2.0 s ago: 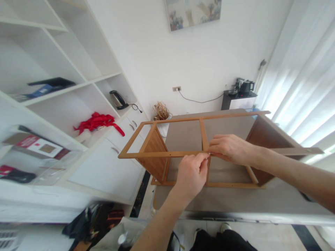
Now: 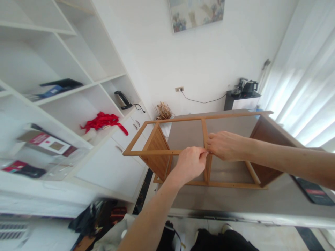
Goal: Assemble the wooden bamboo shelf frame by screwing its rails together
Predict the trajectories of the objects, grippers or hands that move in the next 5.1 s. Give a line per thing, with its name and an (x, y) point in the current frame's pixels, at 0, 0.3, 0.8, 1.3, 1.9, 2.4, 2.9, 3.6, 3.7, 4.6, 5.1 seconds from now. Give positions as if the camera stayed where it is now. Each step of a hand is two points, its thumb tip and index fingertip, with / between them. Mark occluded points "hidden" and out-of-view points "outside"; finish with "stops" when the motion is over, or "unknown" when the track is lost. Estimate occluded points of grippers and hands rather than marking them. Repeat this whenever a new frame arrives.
wooden bamboo shelf frame: (206, 141) (205, 141) (206, 139) (206, 142) (205, 138) (205, 136) (205, 135) (207, 130) (207, 126) (200, 138) (198, 139)
small silver hex key: (207, 153) (207, 153) (208, 151) (209, 150) (210, 150) hidden hidden (212, 140) (214, 132) hidden hidden
left hand: (207, 154)/(208, 162) (206, 158)/(206, 163) (207, 153)/(206, 161) (201, 148)/(201, 152) (207, 149)/(209, 151) (213, 150)/(213, 153) (213, 150)/(213, 155) (213, 145)/(214, 151) (215, 140)/(217, 147) (204, 153)/(206, 148) (203, 154)/(205, 149)
right hand: (213, 150)/(216, 154) (212, 153)/(215, 155) (212, 151)/(209, 153) (215, 145)/(219, 148) (215, 145)/(218, 148) (217, 145)/(218, 151) (217, 144)/(217, 146) (215, 139)/(213, 145) (217, 134)/(213, 139) (213, 149)/(214, 152) (211, 151)/(213, 152)

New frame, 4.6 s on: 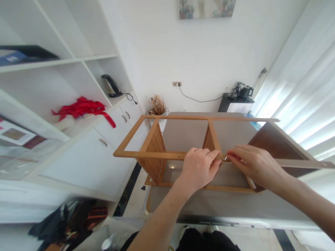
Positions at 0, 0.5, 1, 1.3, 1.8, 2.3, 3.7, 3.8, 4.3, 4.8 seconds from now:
left hand: (220, 161)/(220, 156) (219, 162)/(220, 156) (219, 162)/(220, 155) (220, 162)/(219, 155) (220, 162)/(220, 156) (232, 176)/(232, 181) (237, 164)/(246, 175) (236, 167)/(244, 174) (234, 164)/(241, 180) (235, 163)/(243, 181)
right hand: (231, 158)/(230, 160) (230, 160)/(229, 161) (231, 160)/(230, 161) (229, 160)/(232, 164) (226, 158)/(236, 164) (227, 158)/(230, 162) (230, 150)/(242, 167) (230, 150)/(242, 166) (233, 149)/(232, 154) (229, 156)/(223, 159)

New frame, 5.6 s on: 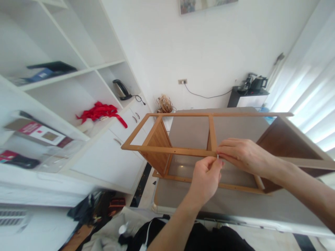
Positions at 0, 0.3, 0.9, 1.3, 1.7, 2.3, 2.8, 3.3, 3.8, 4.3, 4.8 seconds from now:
wooden bamboo shelf frame: (213, 143) (216, 142) (221, 141) (226, 139) (229, 140) (234, 136) (234, 136) (234, 136) (234, 136) (228, 139) (228, 139)
small silver hex key: (218, 158) (221, 156) (217, 152) (218, 151) (219, 153) (224, 156) (221, 151) (220, 152) (220, 152) (221, 155) (222, 158)
left hand: (222, 161)/(225, 171) (225, 160)/(228, 165) (218, 156)/(220, 162) (219, 155)/(220, 159) (220, 156)/(220, 162) (225, 159)/(227, 168) (222, 153)/(223, 161) (218, 154)/(219, 154) (219, 156)/(220, 155) (221, 153)/(223, 152) (221, 154)/(222, 153)
right hand: (220, 157)/(223, 161) (224, 157)/(224, 161) (226, 158)/(230, 161) (228, 157)/(230, 160) (229, 157)/(230, 159) (231, 155)/(227, 156) (226, 150)/(227, 156) (225, 151)/(224, 156) (227, 150)/(224, 155) (228, 149)/(234, 158) (228, 149)/(235, 158)

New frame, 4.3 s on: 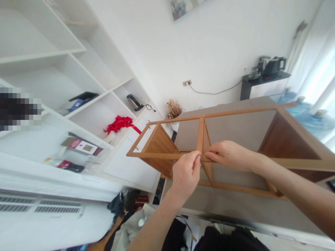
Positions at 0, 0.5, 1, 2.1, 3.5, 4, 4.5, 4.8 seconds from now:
right hand: (207, 154)/(217, 162) (208, 154)/(218, 162) (208, 153)/(218, 161) (210, 154)/(218, 161) (209, 153)/(219, 161) (208, 154)/(205, 156) (205, 159)/(206, 158) (202, 157)/(204, 159)

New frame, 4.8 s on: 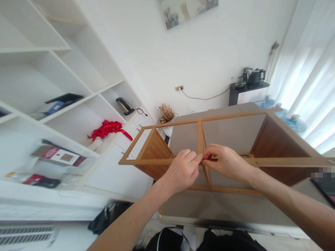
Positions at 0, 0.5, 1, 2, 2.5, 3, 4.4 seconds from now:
wooden bamboo shelf frame: (200, 145) (200, 145) (200, 145) (200, 145) (199, 141) (198, 147) (202, 153)
small silver hex key: (201, 163) (199, 161) (197, 161) (197, 158) (190, 157) (187, 160) hidden
left hand: (198, 165)/(203, 160) (194, 166)/(201, 159) (191, 166)/(196, 159) (194, 158)/(194, 160) (189, 159)/(193, 164) (193, 168)/(186, 170) (195, 170)/(194, 168)
right hand: (206, 160)/(207, 162) (205, 160)/(204, 165) (205, 160)/(204, 165) (205, 161)/(206, 166) (192, 157)/(200, 164) (193, 158)/(197, 164) (203, 175)/(200, 175)

